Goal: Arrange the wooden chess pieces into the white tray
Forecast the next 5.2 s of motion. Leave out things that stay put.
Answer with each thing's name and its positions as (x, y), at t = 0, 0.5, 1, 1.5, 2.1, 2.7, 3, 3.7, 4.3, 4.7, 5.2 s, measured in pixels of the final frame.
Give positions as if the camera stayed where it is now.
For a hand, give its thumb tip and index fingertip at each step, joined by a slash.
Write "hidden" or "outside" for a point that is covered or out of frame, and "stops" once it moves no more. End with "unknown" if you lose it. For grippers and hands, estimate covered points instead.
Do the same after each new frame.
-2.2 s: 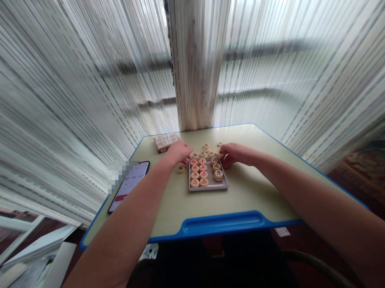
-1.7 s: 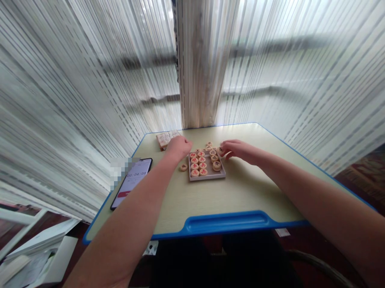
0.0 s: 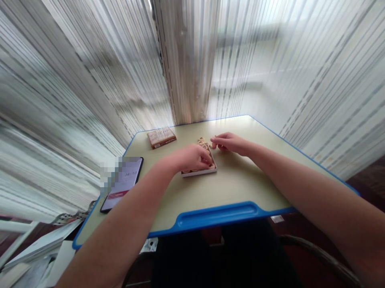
left hand: (209, 167)/(213, 167) (209, 168)/(216, 168) (207, 168)/(213, 167) (203, 162)/(201, 164) (203, 162)/(202, 166) (203, 161)/(200, 168) (200, 161)/(199, 166) (201, 155)/(202, 156) (191, 147)/(197, 148) (187, 149)/(194, 151) (180, 148)/(185, 149)
right hand: (208, 139)/(213, 149) (207, 142)/(213, 150) (208, 146)/(213, 152) (208, 148)/(211, 152) (209, 150)/(212, 152) (211, 161)/(206, 161) (211, 159)/(208, 158) (210, 162)/(209, 158) (212, 154)/(211, 154) stops

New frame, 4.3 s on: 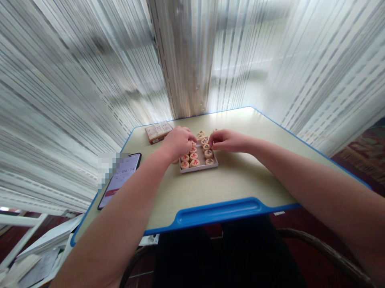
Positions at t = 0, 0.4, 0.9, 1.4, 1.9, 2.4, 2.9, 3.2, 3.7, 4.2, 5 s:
left hand: (191, 141)/(196, 143) (186, 143)/(194, 146) (179, 142)/(184, 144) (180, 143)/(182, 144) (186, 142)/(193, 144) (192, 149)/(201, 154) (192, 147)/(202, 149) (194, 148)/(203, 149) (195, 146)/(202, 148) (195, 148)/(203, 149) (194, 145)/(198, 146)

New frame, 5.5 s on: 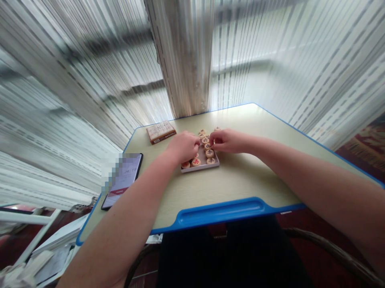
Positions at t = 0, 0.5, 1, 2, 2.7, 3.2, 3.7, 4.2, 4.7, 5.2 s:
left hand: (196, 144)/(199, 147) (192, 140)/(196, 143) (187, 136)/(194, 136) (186, 135)/(194, 136) (191, 136)/(196, 139) (186, 132)/(190, 137) (189, 135)/(193, 140) stops
right hand: (214, 145)/(212, 147) (216, 136)/(215, 138) (215, 138)/(211, 134) (216, 140)/(213, 138) (221, 138)/(213, 137) (221, 138)/(214, 137) (220, 137)/(213, 135) (219, 139)/(213, 139) stops

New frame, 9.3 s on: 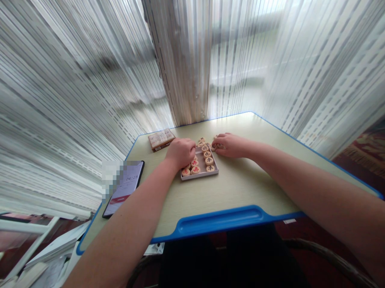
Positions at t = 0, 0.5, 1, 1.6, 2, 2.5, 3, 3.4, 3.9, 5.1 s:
left hand: (194, 147)/(193, 150) (193, 148)/(194, 150) (194, 147)/(194, 150) (194, 147)/(194, 150) (192, 147)/(194, 150) (184, 145)/(191, 147) (183, 148)/(190, 147) stops
right hand: (216, 150)/(212, 147) (216, 150)/(211, 147) (216, 150)/(211, 147) (216, 150)/(212, 147) (216, 149)/(212, 147) (217, 148)/(213, 147) (216, 146)/(210, 146) (217, 145)/(211, 145) stops

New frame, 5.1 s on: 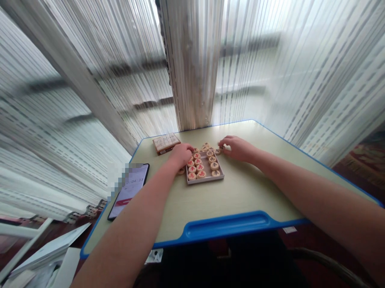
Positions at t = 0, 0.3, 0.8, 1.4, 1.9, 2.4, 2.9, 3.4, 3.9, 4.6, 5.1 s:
round wooden chess piece with black character: (218, 152) (218, 152) (218, 152) (219, 150) (218, 153) (217, 175) (217, 180) (218, 181) stops
left hand: (187, 152)/(194, 150) (187, 152)/(194, 150) (196, 143)/(194, 150) (203, 145)/(199, 157) (204, 147)/(200, 157) (204, 147)/(200, 157) (204, 148)/(199, 158) (204, 147)/(199, 158) (204, 147)/(200, 158) (203, 143)/(203, 153) (199, 141)/(201, 149)
right hand: (223, 149)/(218, 147) (224, 150)/(218, 147) (219, 152)/(214, 148) (220, 150)/(215, 148) (220, 155)/(214, 152) (221, 179)/(212, 175) (221, 182)/(210, 180) (219, 182)/(211, 185) (215, 176)/(211, 181) (215, 149)/(207, 147) (214, 150)/(206, 149)

